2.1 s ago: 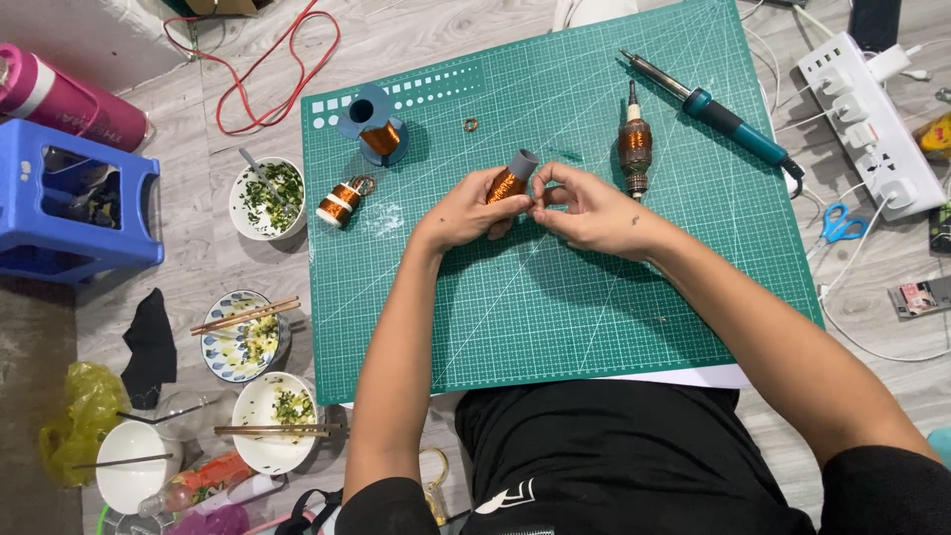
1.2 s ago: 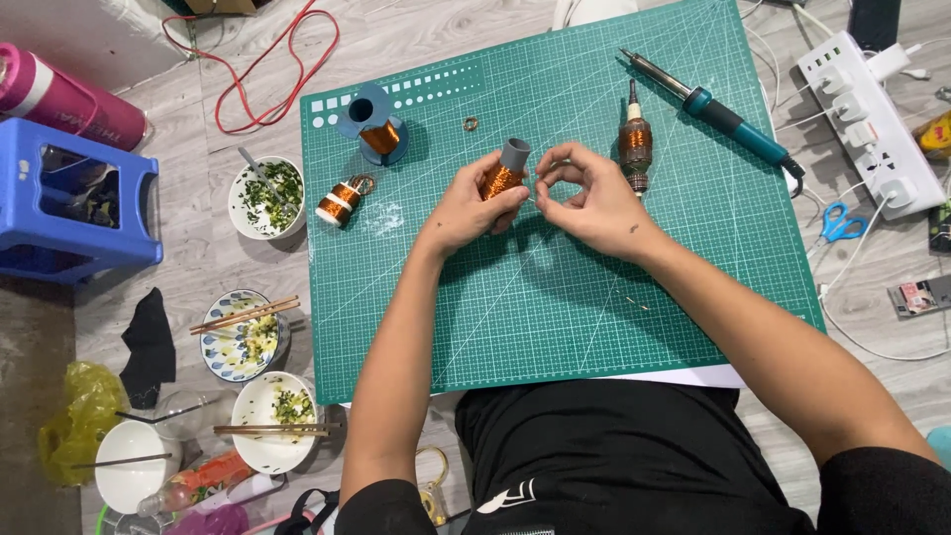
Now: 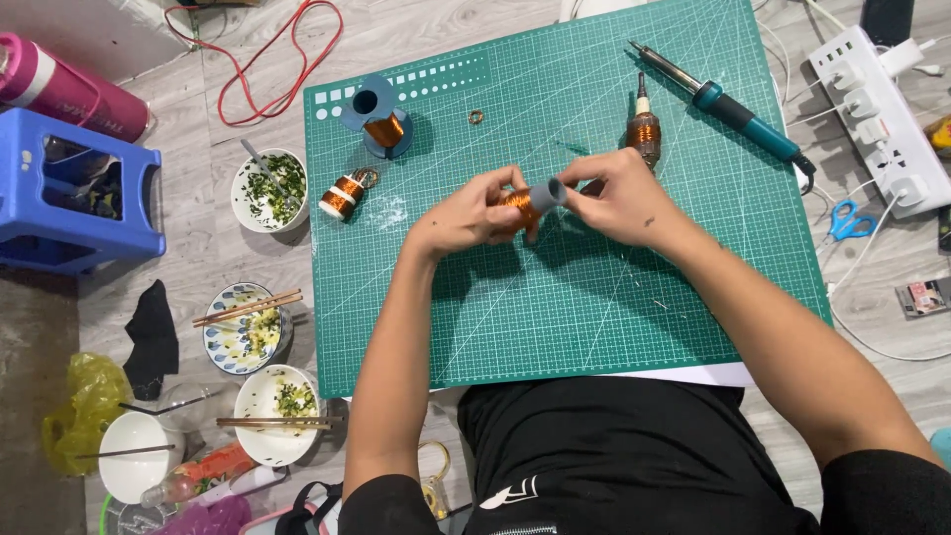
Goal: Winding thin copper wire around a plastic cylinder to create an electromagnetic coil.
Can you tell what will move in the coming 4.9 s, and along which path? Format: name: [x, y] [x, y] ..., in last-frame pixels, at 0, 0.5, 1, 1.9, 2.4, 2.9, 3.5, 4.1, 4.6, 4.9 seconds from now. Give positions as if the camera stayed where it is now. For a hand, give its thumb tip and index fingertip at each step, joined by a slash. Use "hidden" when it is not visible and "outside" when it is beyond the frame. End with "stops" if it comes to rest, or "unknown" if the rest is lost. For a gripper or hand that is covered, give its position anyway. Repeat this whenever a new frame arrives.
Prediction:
gray plastic tube wound with copper wire: [523, 204] [527, 213] [510, 171] [504, 175] [504, 176] [516, 183] [513, 183] [475, 162] [505, 188] [498, 178]
left hand: [533, 209]/[536, 204] [544, 222]/[536, 210] [537, 179]/[535, 165] [542, 182]/[528, 171] [542, 186]/[529, 176] [553, 193]/[545, 184] [544, 194]/[539, 186] [511, 181]/[504, 167] [534, 211]/[531, 200] [534, 198]/[527, 187]
right hand: [555, 189]/[549, 191] [551, 190]/[550, 191] [556, 181]/[552, 179] [568, 171]/[564, 174] [561, 174]/[561, 178] [573, 180]/[572, 182] [569, 179]/[571, 181] [563, 203]/[562, 206] [541, 212]/[541, 197] [548, 195]/[532, 192]

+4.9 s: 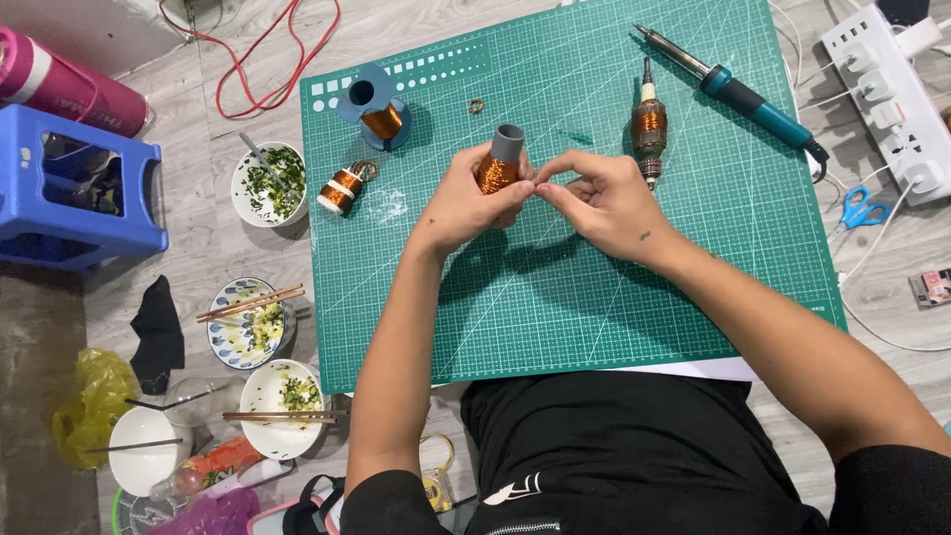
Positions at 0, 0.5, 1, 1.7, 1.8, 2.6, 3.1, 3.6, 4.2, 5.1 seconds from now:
gray plastic tube wound with copper wire: [498, 169] [497, 164] [512, 173] [473, 152] [465, 156] [502, 170] [505, 172] [465, 156] [506, 209] [514, 205]
left hand: [535, 189]/[528, 178] [522, 178]/[525, 175] [535, 194]/[540, 182] [507, 165]/[506, 161] [495, 164]/[493, 160] [525, 184]/[525, 177] [530, 189]/[529, 185] [490, 167]/[489, 160] [508, 201]/[530, 183] [517, 194]/[516, 155]
right hand: [549, 186]/[533, 183] [555, 195]/[546, 193] [549, 203]/[545, 177] [547, 222]/[550, 208] [546, 214]/[548, 196] [558, 206]/[561, 191] [543, 214]/[551, 191] [543, 200]/[530, 185] [565, 173]/[562, 171] [545, 202]/[554, 210]

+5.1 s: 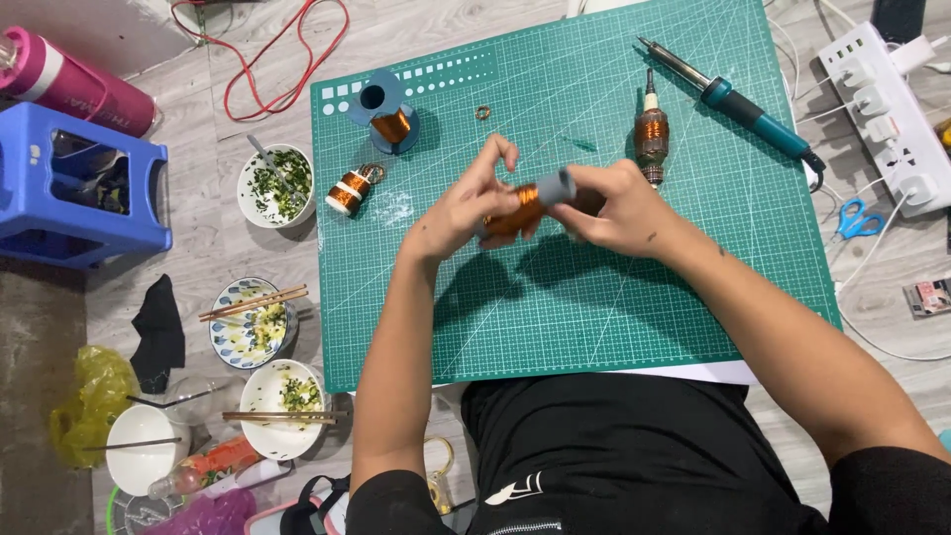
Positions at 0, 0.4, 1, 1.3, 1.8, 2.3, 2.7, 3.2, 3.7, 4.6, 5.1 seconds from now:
gray plastic tube wound with copper wire: [520, 208] [537, 231] [516, 151] [515, 155] [523, 162] [524, 163] [522, 161] [520, 160] [540, 170] [504, 169] [445, 140]
left hand: [523, 197]/[523, 159] [541, 229]/[538, 208] [532, 145]/[542, 150] [524, 137]/[539, 141] [518, 139]/[543, 141] [533, 151]/[548, 147] [533, 150]/[547, 148] [534, 148]/[545, 149] [565, 170]/[563, 165] [516, 164]/[529, 168] [457, 128]/[466, 133]
right hand: [549, 206]/[558, 213] [560, 195]/[563, 194] [571, 184]/[559, 147] [579, 161]/[568, 136] [590, 155]/[576, 154] [575, 165]/[561, 175] [577, 165]/[567, 171] [571, 184]/[564, 162] [585, 180]/[593, 199] [560, 215]/[571, 233] [560, 238]/[568, 252]

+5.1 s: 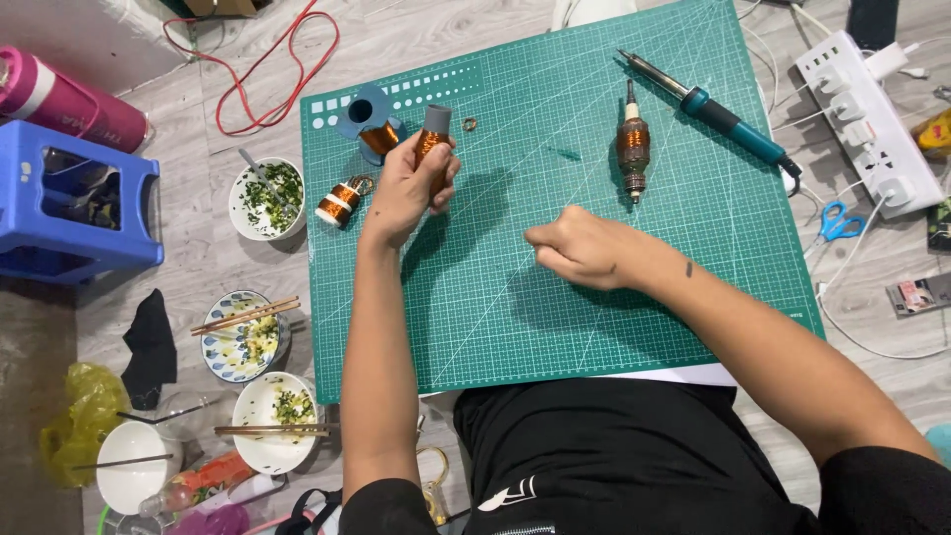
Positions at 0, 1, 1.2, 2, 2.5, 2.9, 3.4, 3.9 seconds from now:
gray plastic tube wound with copper wire: [432, 153] [517, 205] [523, 238] [520, 236] [518, 182] [521, 210] [517, 222] [505, 165]
left hand: [444, 142]/[452, 146] [509, 200]/[518, 191] [517, 232]/[528, 225] [515, 225]/[526, 203] [512, 179]/[503, 167] [513, 205]/[513, 167] [530, 224]/[529, 198] [524, 170]/[521, 164]
right hand: [546, 247]/[555, 261] [543, 202]/[542, 203] [552, 202]/[552, 202] [544, 208]/[549, 204] [545, 213]/[549, 211] [550, 209]/[553, 208] [541, 216]/[542, 213] [542, 207]/[535, 203]

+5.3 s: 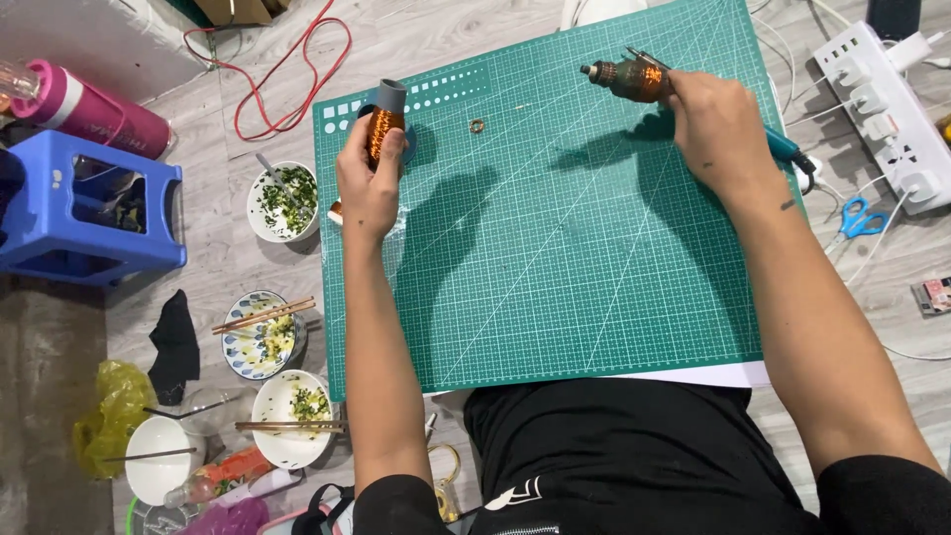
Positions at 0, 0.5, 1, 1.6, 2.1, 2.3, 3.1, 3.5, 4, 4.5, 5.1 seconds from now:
gray plastic tube wound with copper wire: [385, 132] [430, 171] [298, 137] [190, 173] [462, 175] [510, 164] [538, 251] [532, 196] [522, 209] [526, 195] [518, 251]
brown motor armature with copper windings: [635, 79] [635, 76] [629, 101] [615, 124] stops
left hand: [398, 130]/[400, 120] [424, 184]/[455, 164] [272, 136]/[298, 107] [161, 200]/[176, 142] [478, 201]/[500, 149] [528, 180]/[534, 139] [527, 254]/[536, 216] [525, 209]/[520, 186] [505, 219]/[508, 174] [513, 210]/[514, 181] [523, 266]/[517, 239]
right hand: [677, 101]/[665, 76] [679, 91]/[677, 73] [671, 95]/[658, 81] [657, 116]/[642, 101] [649, 113]/[613, 83] [574, 192]/[565, 154] [557, 186]/[556, 190] [539, 209]/[536, 206] [559, 201]/[562, 199] [539, 217]/[535, 211] [531, 223]/[535, 216]

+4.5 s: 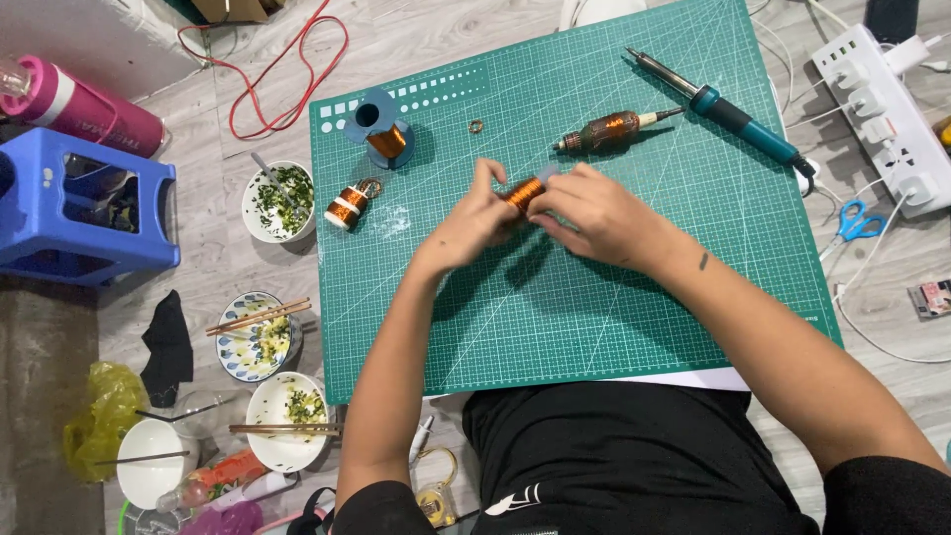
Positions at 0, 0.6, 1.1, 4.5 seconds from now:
gray plastic tube wound with copper wire: [523, 195] [515, 251] [516, 213] [376, 138]
left hand: [510, 209]/[511, 180] [520, 265]/[514, 238] [528, 228]/[517, 195] [395, 133]/[401, 129]
right hand: [536, 216]/[532, 210] [528, 222]/[532, 216] [516, 223]/[526, 218] [827, 405]/[802, 400]

